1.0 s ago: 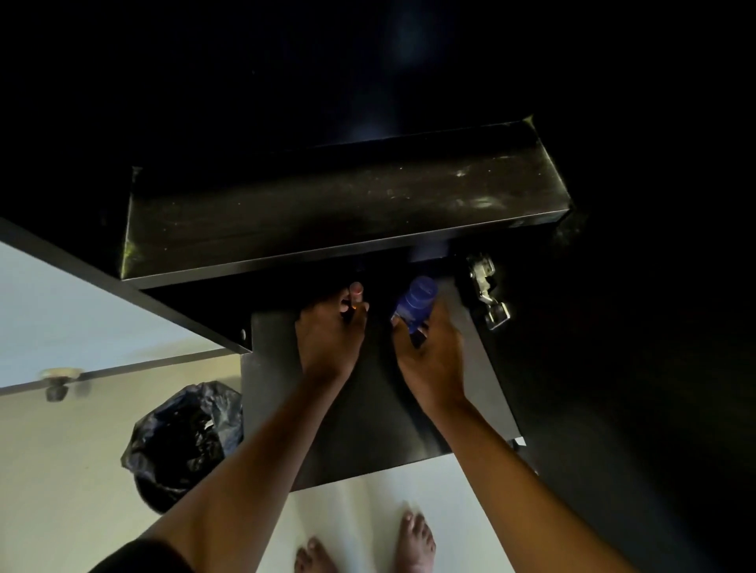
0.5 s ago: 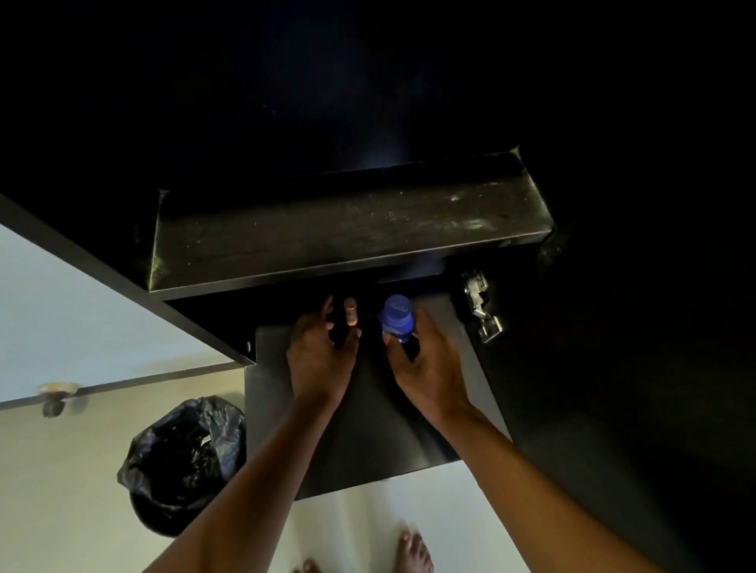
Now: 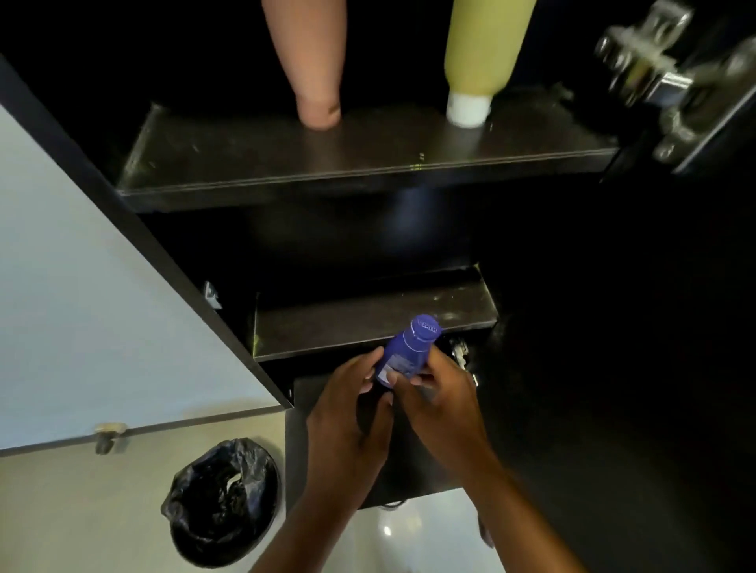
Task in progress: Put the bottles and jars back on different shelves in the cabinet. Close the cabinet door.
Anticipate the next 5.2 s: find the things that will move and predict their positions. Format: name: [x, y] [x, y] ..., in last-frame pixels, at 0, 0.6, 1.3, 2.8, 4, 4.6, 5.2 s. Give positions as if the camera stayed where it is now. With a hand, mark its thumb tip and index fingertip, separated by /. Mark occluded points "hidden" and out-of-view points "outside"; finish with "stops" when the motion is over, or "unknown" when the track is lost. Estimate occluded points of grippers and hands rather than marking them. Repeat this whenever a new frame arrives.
blue lotion bottle: [408, 352] [373, 274] [372, 274] [387, 302] [387, 302] [387, 302] hidden
black mirrored cabinet door: [644, 354] [644, 354] [644, 354] [644, 354] outside [669, 130] [457, 160]
left hand: [390, 394]/[375, 353] [370, 302]/[363, 274] [358, 298]/[352, 274] outside unknown
right hand: [391, 375]/[401, 360] [381, 292]/[383, 269] [381, 286]/[392, 271] unknown

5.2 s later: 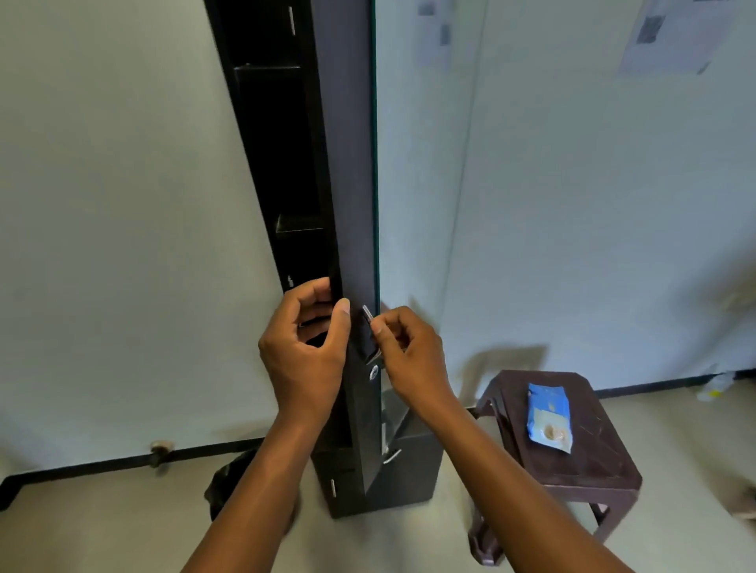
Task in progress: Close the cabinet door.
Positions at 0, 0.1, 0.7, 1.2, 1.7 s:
black mirrored cabinet door: [390, 225] [385, 220] [377, 191] [388, 178] [392, 168]
left hand: [341, 299]/[327, 279] [315, 287]/[302, 267] [256, 237]/[247, 220] [250, 216]/[250, 213] [255, 208]/[255, 207]
right hand: [377, 321]/[374, 325] [355, 315]/[354, 317] [293, 267]/[296, 273] [283, 246]/[289, 251] [283, 235]/[288, 240]

